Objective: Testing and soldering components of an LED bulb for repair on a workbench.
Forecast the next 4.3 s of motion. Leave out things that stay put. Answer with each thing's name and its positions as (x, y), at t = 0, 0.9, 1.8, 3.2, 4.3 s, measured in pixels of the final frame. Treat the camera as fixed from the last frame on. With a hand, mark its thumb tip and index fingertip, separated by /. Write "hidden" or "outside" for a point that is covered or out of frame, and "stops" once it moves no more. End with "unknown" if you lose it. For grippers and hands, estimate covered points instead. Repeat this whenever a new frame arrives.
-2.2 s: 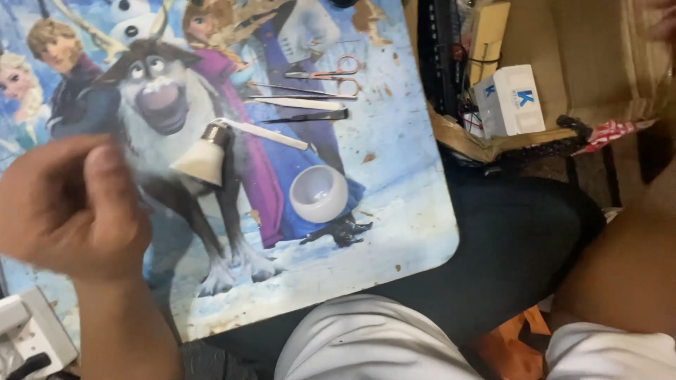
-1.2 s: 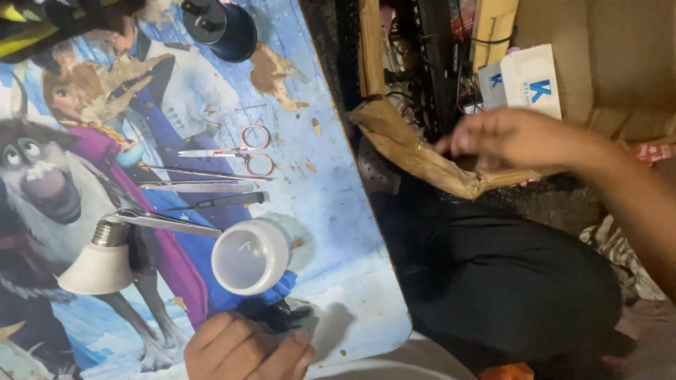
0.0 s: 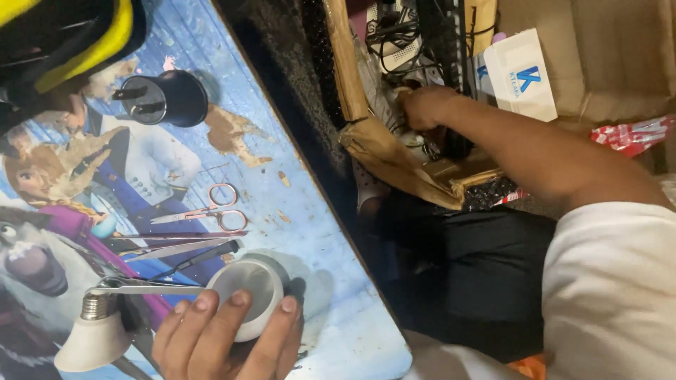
white plastic bulb dome: (246, 297) (246, 288) (231, 306) (267, 364) outside
solder wire spool: hidden hidden (413, 103) (209, 378) outside
left hand: (293, 308)/(291, 307) (289, 294)/(290, 298) (271, 327)/(237, 307) outside/(216, 378) outside
right hand: (423, 118)/(401, 97) (407, 117)/(411, 122) (403, 134)/(439, 87) outside/(195, 347) outside

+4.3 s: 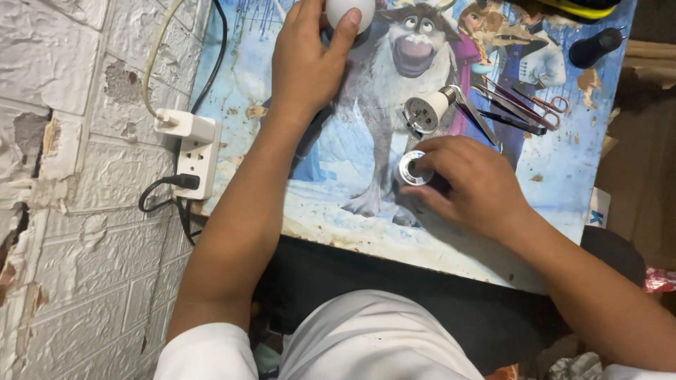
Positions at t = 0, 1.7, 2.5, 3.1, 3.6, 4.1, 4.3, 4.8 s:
white plastic bulb dome: (350, 13) (362, 21) stops
solder wire spool: (415, 169) (398, 153) stops
blue analog multimeter: hidden hidden hidden hidden hidden (530, 227) (545, 210) (654, 179)
red test lead with probe: hidden hidden hidden hidden hidden hidden (558, 203) outside
left hand: (352, 16)/outside (433, 131)/(439, 85) (363, 90)/(350, 66) (355, 115)/(351, 79) (402, 97)/(375, 84) (403, 96)/(373, 86) (376, 86)/(363, 86) (365, 74)/(360, 64)
right hand: (403, 194)/(421, 170) outside (564, 207)/(565, 192) (546, 218)/(541, 218) (532, 240)/(524, 216) (542, 233)/(529, 218) (550, 227)/(548, 201) (661, 182)/outside

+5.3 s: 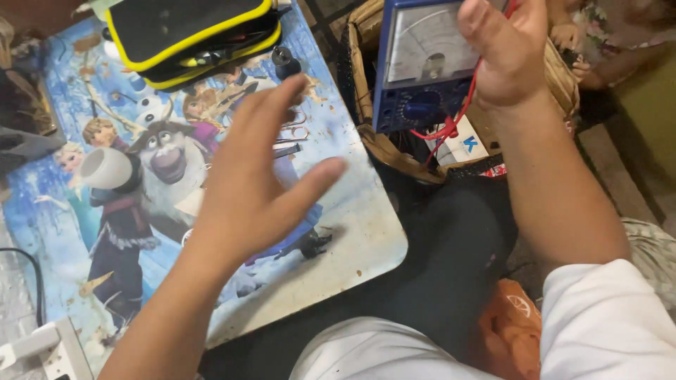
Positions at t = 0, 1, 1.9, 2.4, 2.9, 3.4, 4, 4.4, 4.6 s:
blue analog multimeter: (431, 63) hidden outside outside outside (101, 74) (145, 96) (150, 98) (141, 99)
red test lead with probe: (454, 121) hidden (276, 134) (292, 205) (185, 294) (267, 191) (254, 188) (250, 194) (256, 194)
black test lead with probe: hidden (426, 97) hidden hidden hidden (267, 206) stops
right hand: (461, 3)/outside (430, 82)/(440, 77) (302, 151)/(262, 115) (315, 195)/(295, 192) (240, 192)/(200, 134) (199, 161)/(176, 122) (223, 156)/(196, 119) (216, 170)/(193, 142) (224, 165)/(203, 133)

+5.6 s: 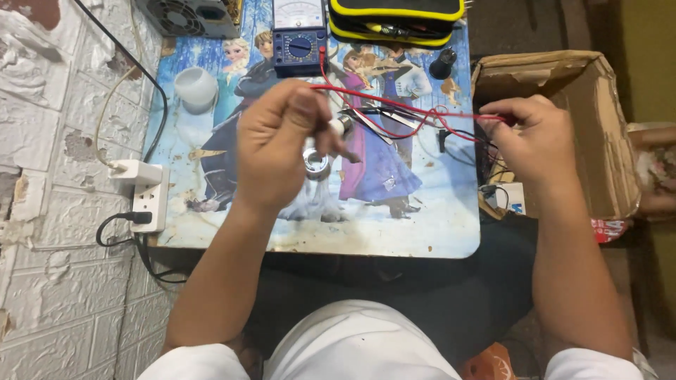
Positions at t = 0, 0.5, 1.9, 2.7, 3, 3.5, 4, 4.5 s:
red test lead with probe: (401, 110) (343, 104) (339, 144) (297, 216) (348, 212) (342, 164) (387, 150) (390, 206)
black test lead with probe: (449, 132) (449, 132) (455, 154) (372, 227) (387, 236) (407, 249) (410, 265) (419, 259)
left hand: (312, 99)/(332, 125) (286, 144)/(314, 132) (325, 157)/(352, 164) (268, 233)/(279, 237) (365, 217)/(360, 213) (300, 171)/(311, 155) (278, 152)/(288, 145) (306, 163)/(302, 160)
right hand: (483, 121)/(481, 115) (489, 151)/(496, 122) (598, 148)/(598, 150) unknown

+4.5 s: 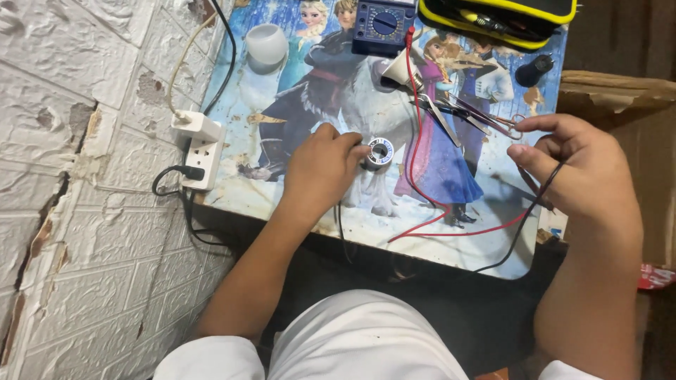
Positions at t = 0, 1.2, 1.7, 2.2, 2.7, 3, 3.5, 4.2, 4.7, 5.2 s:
blue analog multimeter: (383, 23) (383, 23) (384, 4) outside outside outside outside outside outside outside
red test lead with probe: (444, 211) (441, 166) (437, 138) (414, 127) (404, 110) (404, 108) (406, 117) (407, 115) (409, 91) (407, 69)
black test lead with probe: (465, 272) (419, 274) (390, 217) (390, 224) (389, 218) (389, 218) (386, 217) (386, 218) (371, 195) (374, 196)
left hand: (364, 149)/(357, 144) (332, 37)/(342, 24) (363, 21)/(356, 46) (318, 23)/outside (315, 28)/outside (316, 28)/outside (319, 27)/(288, 1) (317, 26)/(296, 12) (312, 30)/(293, 21) (315, 32)/(294, 19)
right hand: (519, 147)/(519, 130) (504, 124)/(488, 111) (411, 16)/(411, 39) (370, 12)/outside (351, 12)/outside (350, 15)/outside (351, 17)/outside (349, 36)/outside outside outside

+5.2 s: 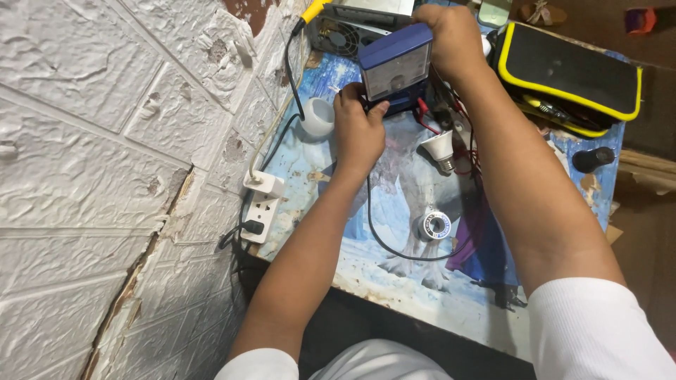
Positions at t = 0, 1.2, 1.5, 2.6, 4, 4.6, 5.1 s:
blue analog multimeter: (396, 69) (395, 70) (395, 70) (414, 66) (436, 82) (435, 77) (446, 82)
red test lead with probe: (465, 142) (469, 167) (469, 169) (472, 187) (483, 193) (488, 190) (511, 192)
black test lead with probe: (417, 259) (416, 258) (418, 258) (441, 275) (440, 284) (438, 283) (454, 286)
left hand: (383, 102)/(364, 88) (382, 105)/(367, 89) (383, 104)/(365, 88) (379, 90)/(372, 71) (417, 110)/(405, 89) (410, 100)/(397, 84) (445, 116)/(446, 102)
right hand: (405, 34)/(410, 29) (409, 39)/(405, 34) (415, 39)/(405, 23) (418, 97)/(427, 79) (458, 94)/(460, 95) (490, 104)/(485, 86) (563, 97)/(563, 66)

